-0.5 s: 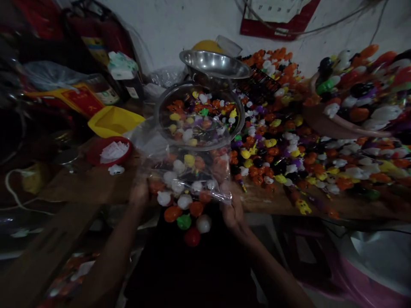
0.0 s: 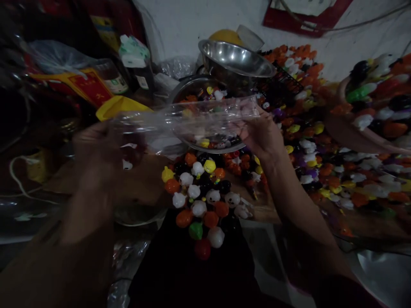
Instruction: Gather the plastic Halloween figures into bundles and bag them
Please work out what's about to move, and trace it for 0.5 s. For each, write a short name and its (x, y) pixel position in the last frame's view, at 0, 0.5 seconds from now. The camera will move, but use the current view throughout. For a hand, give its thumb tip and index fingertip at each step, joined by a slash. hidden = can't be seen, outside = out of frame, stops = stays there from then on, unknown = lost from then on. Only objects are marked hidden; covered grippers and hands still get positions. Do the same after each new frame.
clear plastic bag: (186, 127) (187, 143)
left hand: (130, 130)/(140, 139) (158, 154)/(152, 152)
right hand: (242, 106)/(231, 113) (225, 160)/(218, 159)

